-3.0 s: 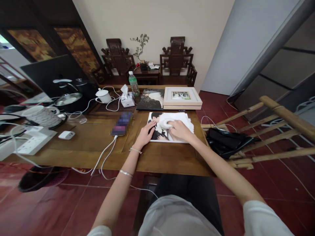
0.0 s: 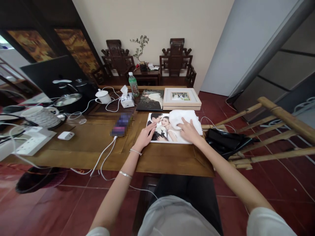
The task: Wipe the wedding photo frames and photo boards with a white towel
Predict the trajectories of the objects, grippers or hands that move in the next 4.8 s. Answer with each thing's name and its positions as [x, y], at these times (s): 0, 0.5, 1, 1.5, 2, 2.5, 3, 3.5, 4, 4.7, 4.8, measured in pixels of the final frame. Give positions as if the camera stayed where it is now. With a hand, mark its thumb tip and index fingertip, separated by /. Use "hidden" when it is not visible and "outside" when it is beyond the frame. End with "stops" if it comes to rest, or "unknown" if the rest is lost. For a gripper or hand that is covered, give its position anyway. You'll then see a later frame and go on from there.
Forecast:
white towel: [185, 121] [187, 135] [182, 115] [187, 133] [183, 129] [178, 115] [179, 141] [175, 122] [172, 122] [175, 128] [175, 124]
right hand: [183, 130]/[176, 126] [187, 148]/[177, 146] [181, 118]/[173, 116] [189, 145]/[178, 143] [184, 138]/[174, 138] [176, 120]/[168, 119] [178, 154]/[168, 152] [172, 128]/[165, 128] [169, 132]/[161, 129] [173, 136]/[164, 134] [170, 132]/[162, 128]

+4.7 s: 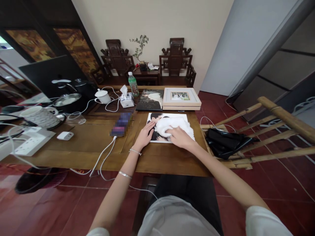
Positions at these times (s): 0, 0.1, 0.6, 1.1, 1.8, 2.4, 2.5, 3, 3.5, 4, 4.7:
white towel: [175, 128] [175, 124] [167, 136] [180, 125] [164, 117] [188, 131] [188, 139] [184, 122] [181, 115] [183, 141] [174, 117]
left hand: [154, 129]/[158, 123] [155, 129]/[158, 123] [151, 127]/[152, 118] [154, 129]/[158, 125] stops
right hand: [173, 136]/[164, 134] [170, 132]/[162, 128] [168, 149]/[159, 152] [178, 134]/[170, 133] [161, 122]/[154, 122] [187, 144]/[178, 142] [189, 154]/[178, 152] [183, 129]/[174, 127] [181, 119]/[173, 118] [183, 152]/[172, 152] [169, 121]/[164, 122]

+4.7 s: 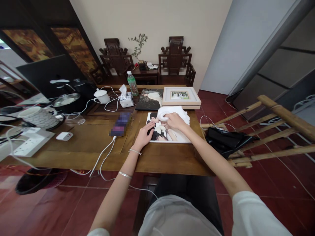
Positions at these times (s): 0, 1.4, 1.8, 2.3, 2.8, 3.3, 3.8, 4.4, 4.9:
white towel: [173, 116] [165, 129] [174, 128] [159, 117] [186, 120] [183, 134] [181, 117] [181, 128] [183, 116]
left hand: [154, 129]/[157, 124] [149, 127]/[151, 117] [156, 130]/[158, 124] stops
right hand: [169, 121]/[164, 121] [164, 142]/[156, 145] [176, 138]/[167, 138] [156, 123]/[147, 121] [184, 129]/[176, 125] [183, 148]/[174, 147] [177, 128]/[170, 125] [179, 140]/[172, 138] [182, 121]/[175, 120]

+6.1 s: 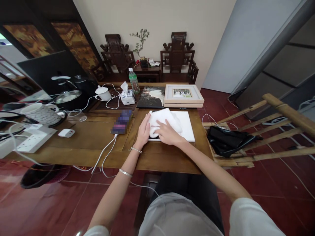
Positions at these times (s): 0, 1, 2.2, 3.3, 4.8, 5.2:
white towel: [164, 123] [164, 116] [168, 125] [192, 135] [186, 127] [184, 127]
white wedding photo board with yellow stand: [171, 126] [171, 126] [171, 126] [174, 118] [165, 128] [165, 126]
left hand: [149, 123]/[151, 114] [156, 127]/[158, 122] [130, 119]/[135, 116] [151, 122]/[153, 121] [150, 123]/[152, 123] [154, 127]/[150, 123]
right hand: [161, 134]/[153, 135] [161, 119]/[153, 118] [157, 136]/[153, 134] [215, 122]/[198, 113] [185, 135]/[177, 134] [187, 139]/[175, 137]

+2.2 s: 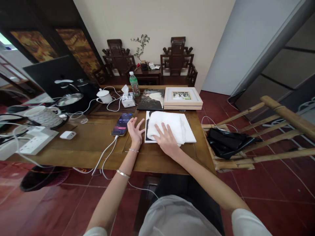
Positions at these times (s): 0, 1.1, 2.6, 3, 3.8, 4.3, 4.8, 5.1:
white towel: [167, 127] [191, 136] [185, 129] [183, 128] [181, 128] [182, 131] [183, 132] [183, 128]
white wedding photo board with yellow stand: [169, 127] [173, 120] [165, 130] stops
left hand: [130, 121]/[135, 118] [151, 124]/[153, 122] [150, 125]/[152, 124] [153, 128]/[150, 125] [150, 128]/[151, 124] [155, 128]/[155, 121] stops
right hand: [157, 138]/[153, 136] [212, 124]/[196, 115] [184, 137]/[177, 136] [186, 140]/[174, 138] [181, 141]/[173, 139] [182, 147]/[174, 144] [182, 147]/[174, 144] [183, 141]/[174, 137]

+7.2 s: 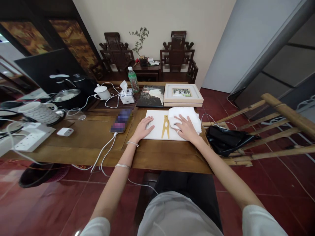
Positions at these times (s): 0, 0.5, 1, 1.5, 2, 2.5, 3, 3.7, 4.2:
white towel: [184, 120] [187, 135] [184, 115] [187, 137] [184, 117] [188, 138] [178, 117] [176, 122] [173, 133]
right hand: [178, 129]/[174, 127] [182, 149]/[176, 146] [176, 122]/[173, 119] [184, 151]/[176, 148] [176, 124]/[173, 121] [184, 152]/[176, 149] [172, 126]/[166, 121] [171, 132]/[164, 129] [167, 145]/[161, 143]

